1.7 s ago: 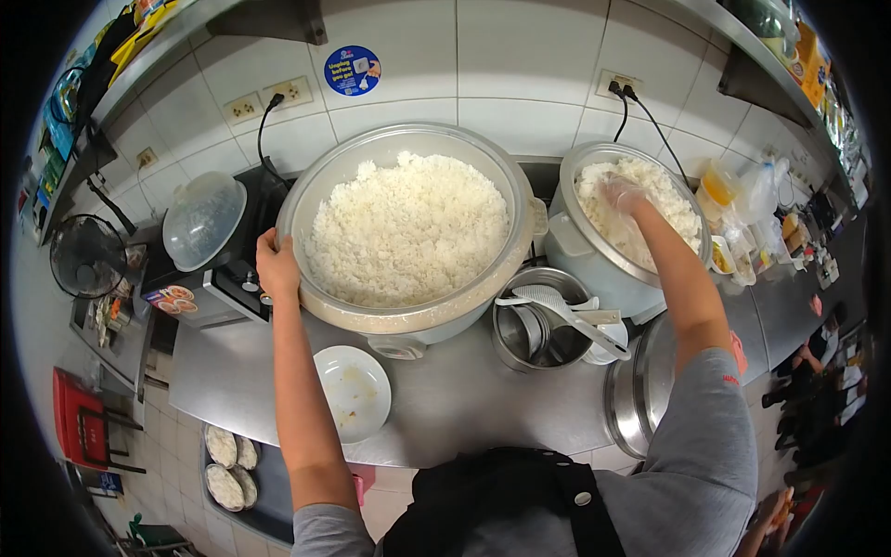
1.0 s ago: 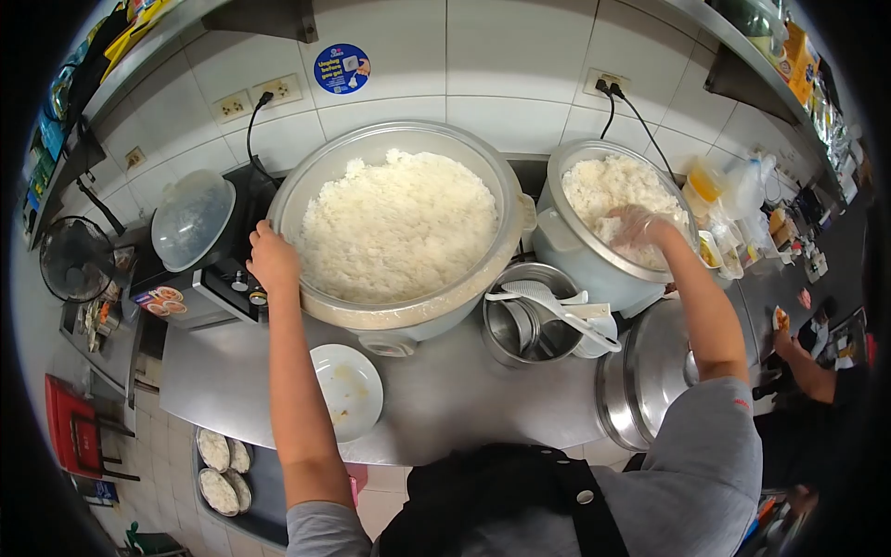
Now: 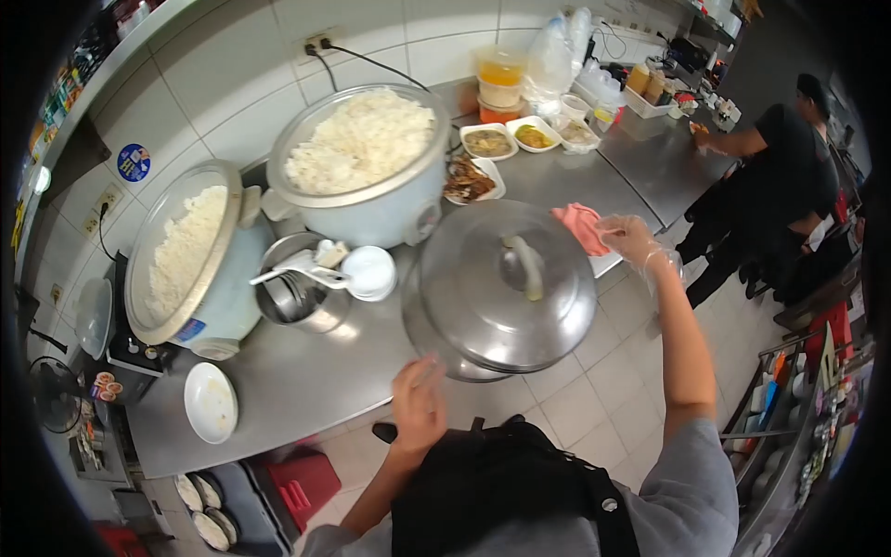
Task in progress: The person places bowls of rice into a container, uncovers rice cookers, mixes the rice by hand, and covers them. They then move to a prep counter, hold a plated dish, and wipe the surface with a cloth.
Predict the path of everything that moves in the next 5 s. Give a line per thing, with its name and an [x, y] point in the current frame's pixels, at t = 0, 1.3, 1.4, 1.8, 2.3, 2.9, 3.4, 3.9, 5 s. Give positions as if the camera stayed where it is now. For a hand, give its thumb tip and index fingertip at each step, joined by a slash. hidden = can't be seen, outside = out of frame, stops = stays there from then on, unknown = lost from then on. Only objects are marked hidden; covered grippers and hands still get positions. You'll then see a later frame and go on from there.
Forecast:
pink cloth: [582, 227] [667, 187] [667, 185] [687, 161] stops
left hand: [431, 382]/[432, 365] [682, 202]/[687, 196] [693, 193]/[696, 190] [705, 177]/[706, 174] [696, 127]/[694, 128] [698, 141]/[695, 143] [703, 140]/[701, 141] [704, 140]/[701, 140] [695, 139]/[688, 139]
right hand: [600, 237]/[598, 229] [666, 187]/[667, 171] [668, 186]/[667, 168] [690, 161]/[687, 149] [720, 145]/[718, 144] [721, 130]/[719, 131] [705, 133]/[703, 135] stops

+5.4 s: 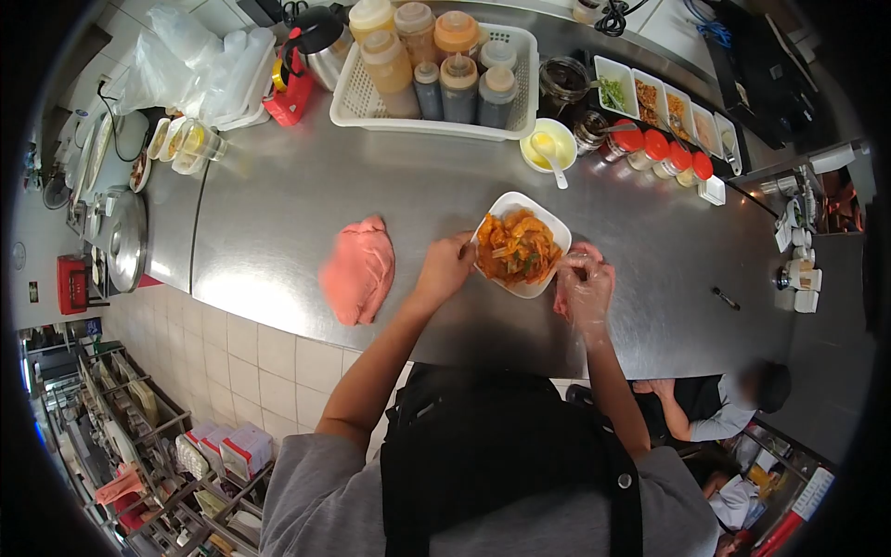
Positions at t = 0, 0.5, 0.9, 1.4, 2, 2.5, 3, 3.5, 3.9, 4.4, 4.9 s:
pink cloth: [582, 276] [587, 280] [601, 277] [598, 270] [606, 260] [591, 247] [592, 256] [605, 260] [593, 267] [589, 251] [580, 253]
left hand: [475, 246]/[483, 234] [472, 254]/[476, 245] [472, 255]/[474, 247] [472, 262]/[470, 255] [470, 265]/[467, 254] [470, 262]/[468, 248] [468, 250]/[474, 236] [466, 249]/[472, 235] [467, 247]/[471, 235] [464, 245]/[470, 232] [468, 241]/[473, 226]
right hand: [561, 265]/[560, 266] [615, 255]/[619, 250] [597, 295]/[614, 289] [559, 291]/[565, 291] [559, 245]/[559, 246] [600, 216]/[597, 210] [615, 241]/[618, 250] [649, 255]/[653, 253] [577, 255]/[574, 247] [592, 236]/[587, 233] [564, 246]/[557, 242]

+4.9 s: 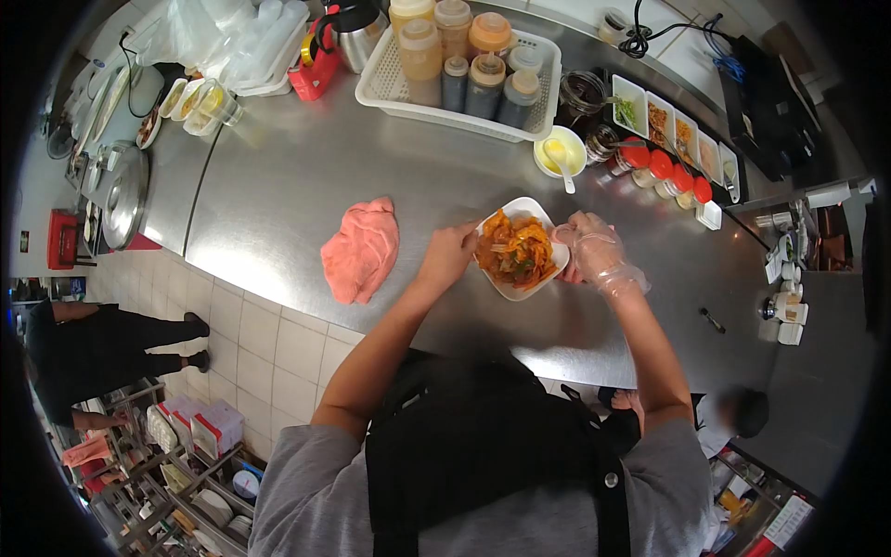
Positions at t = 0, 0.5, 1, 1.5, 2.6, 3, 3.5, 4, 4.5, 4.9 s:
pink cloth: [582, 253] [591, 263] [591, 272] [582, 260] [588, 275] [579, 290] [583, 293] [579, 287] [595, 261] [582, 253]
white square dish of orange stir-fry: [519, 249] [519, 248] [513, 254] [515, 254] [513, 255] [514, 257] [503, 258] [500, 265] [503, 272] [530, 271]
left hand: [476, 231]/[481, 218] [474, 237]/[480, 225] [461, 258]/[463, 251] [486, 214]/[493, 209] [472, 231]/[476, 221] [468, 244]/[468, 238] [461, 279]/[458, 262] [459, 281]/[459, 254] [460, 288]/[462, 258] [477, 284]/[489, 262]
right hand: [567, 246]/[560, 241] [584, 251]/[575, 250] [618, 265]/[610, 263] [570, 223]/[565, 216] [560, 298]/[555, 285] [562, 304]/[553, 297] [620, 292]/[626, 297] [601, 273]/[604, 269] [540, 260]/[541, 259] [585, 266]/[573, 244]

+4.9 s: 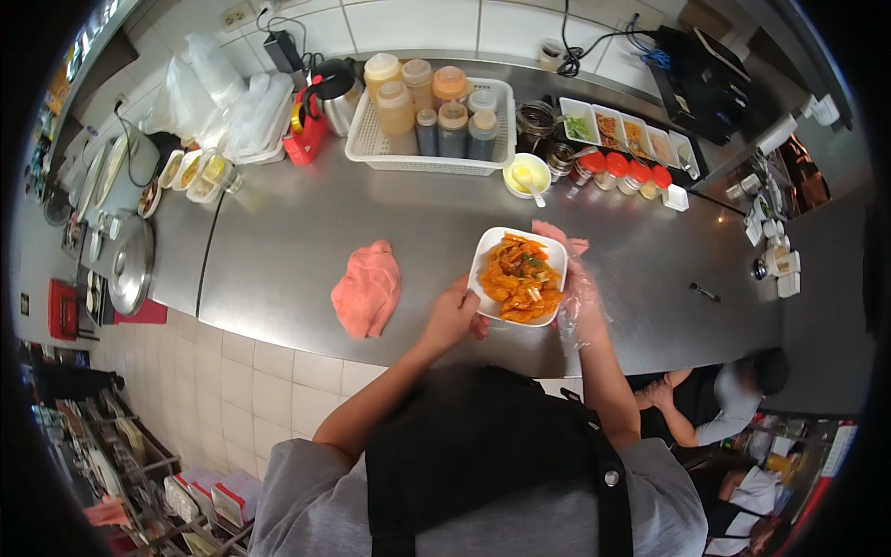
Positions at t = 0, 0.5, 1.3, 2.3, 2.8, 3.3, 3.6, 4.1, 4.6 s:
pink cloth: [564, 258] [531, 306] [531, 306] [531, 306] [531, 306] [531, 306] [531, 306] [531, 310] [513, 306]
white square dish of orange stir-fry: [518, 276] [579, 268] [630, 225] [631, 209] [637, 214] [665, 223] [694, 242] [727, 203] [720, 181]
left hand: [474, 294]/[481, 275] [540, 277]/[542, 259] [616, 243]/[607, 228] [612, 226]/[604, 215] [619, 234]/[612, 219] [647, 239]/[642, 224] [685, 249]/[674, 237] [604, 299]/[607, 267] [572, 285]/[574, 262]
right hand: [562, 255]/[548, 241] [632, 285]/[603, 274] [651, 138]/[647, 141] [702, 187]/[695, 187] [664, 147]/[658, 144] [696, 251]/[680, 251] [713, 265]/[700, 266] [734, 218]/[728, 221] [722, 194]/[718, 193]

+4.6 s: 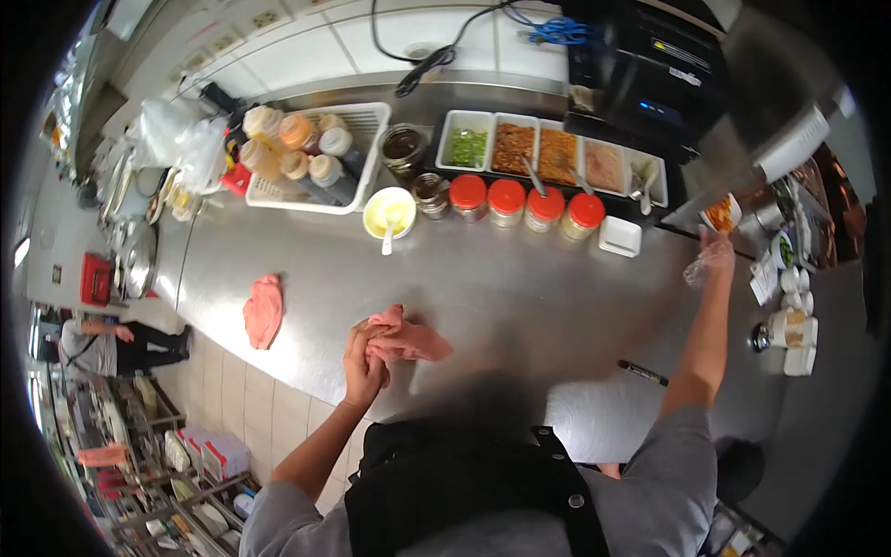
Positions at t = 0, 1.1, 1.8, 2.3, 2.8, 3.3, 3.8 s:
pink cloth: [263, 311] [263, 311] [263, 311] [263, 311] [263, 311] [222, 330] [174, 333]
pink cloth: [404, 341] [627, 298] [292, 417] [400, 419] [513, 391] hidden hidden
left hand: [380, 351]/[386, 328] [336, 410]/[345, 400] [244, 433]/[249, 426] [233, 420]/[239, 414] [210, 425]/[213, 419] [254, 428]/[253, 431] [287, 486]/[292, 489]
right hand: [717, 231]/[713, 228] [618, 280]/[629, 272] [296, 436]/[284, 413] [389, 432]/[390, 417] [513, 361]/[508, 357] [217, 357]/[208, 346] [170, 362]/[170, 355]

